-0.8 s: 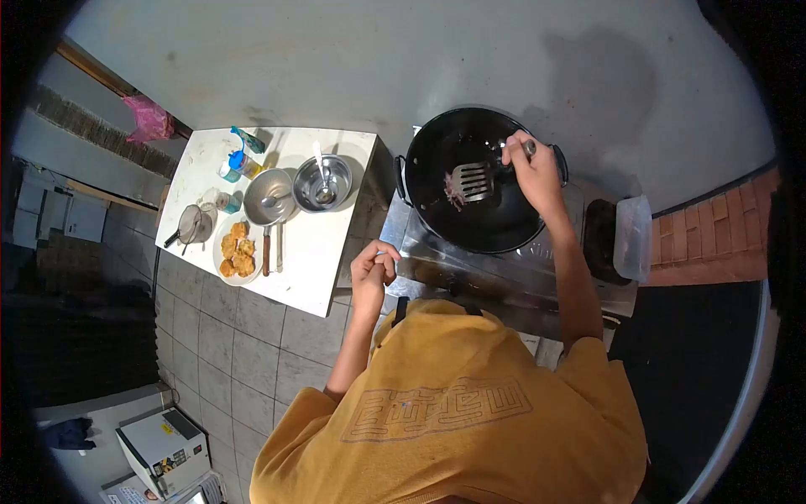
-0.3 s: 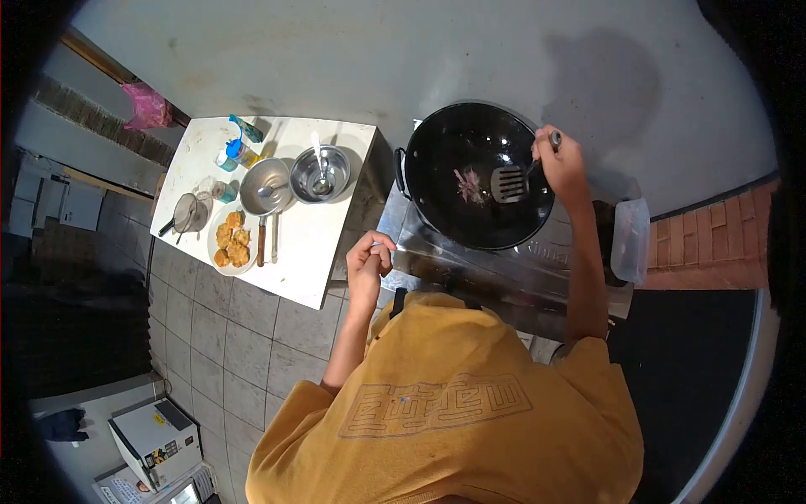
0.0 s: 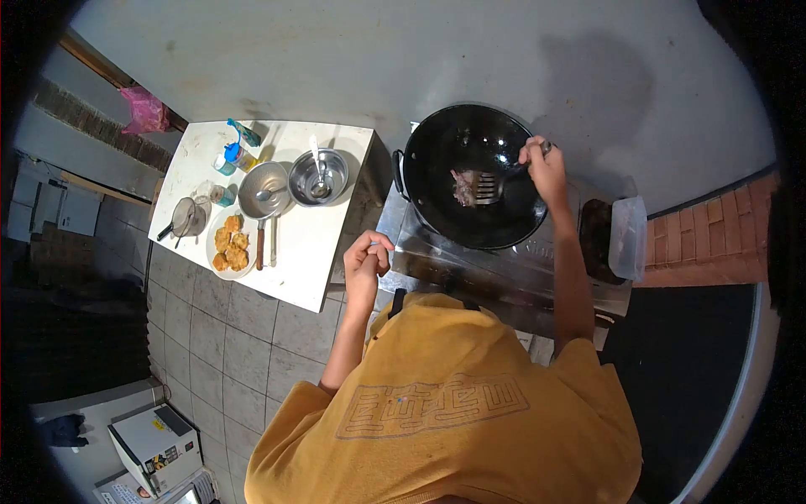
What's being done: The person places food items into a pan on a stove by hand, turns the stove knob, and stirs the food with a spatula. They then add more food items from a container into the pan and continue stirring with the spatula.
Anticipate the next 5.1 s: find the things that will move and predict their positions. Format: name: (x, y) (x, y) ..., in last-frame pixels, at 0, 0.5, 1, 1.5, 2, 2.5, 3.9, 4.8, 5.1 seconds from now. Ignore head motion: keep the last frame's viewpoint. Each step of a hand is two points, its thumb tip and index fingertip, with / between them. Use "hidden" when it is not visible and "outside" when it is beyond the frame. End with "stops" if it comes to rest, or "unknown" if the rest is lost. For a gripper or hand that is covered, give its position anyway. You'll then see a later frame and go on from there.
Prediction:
slotted metal spatula: (500, 178) (471, 168) (518, 181) (475, 170) (525, 178) (484, 173) (491, 163) (482, 169) (492, 161)
sliced red onion: (463, 188) (445, 186) (462, 186) (439, 184) (471, 189) (442, 183) (457, 185) (445, 180) (466, 188)
right hand: (531, 139)/(528, 159) (485, 137)/(495, 151) (539, 140)/(541, 159) (497, 138)/(500, 156) (534, 136)/(540, 154) (515, 133)/(513, 155) (513, 129)/(515, 148) (508, 133)/(508, 151) (523, 132)/(521, 153)

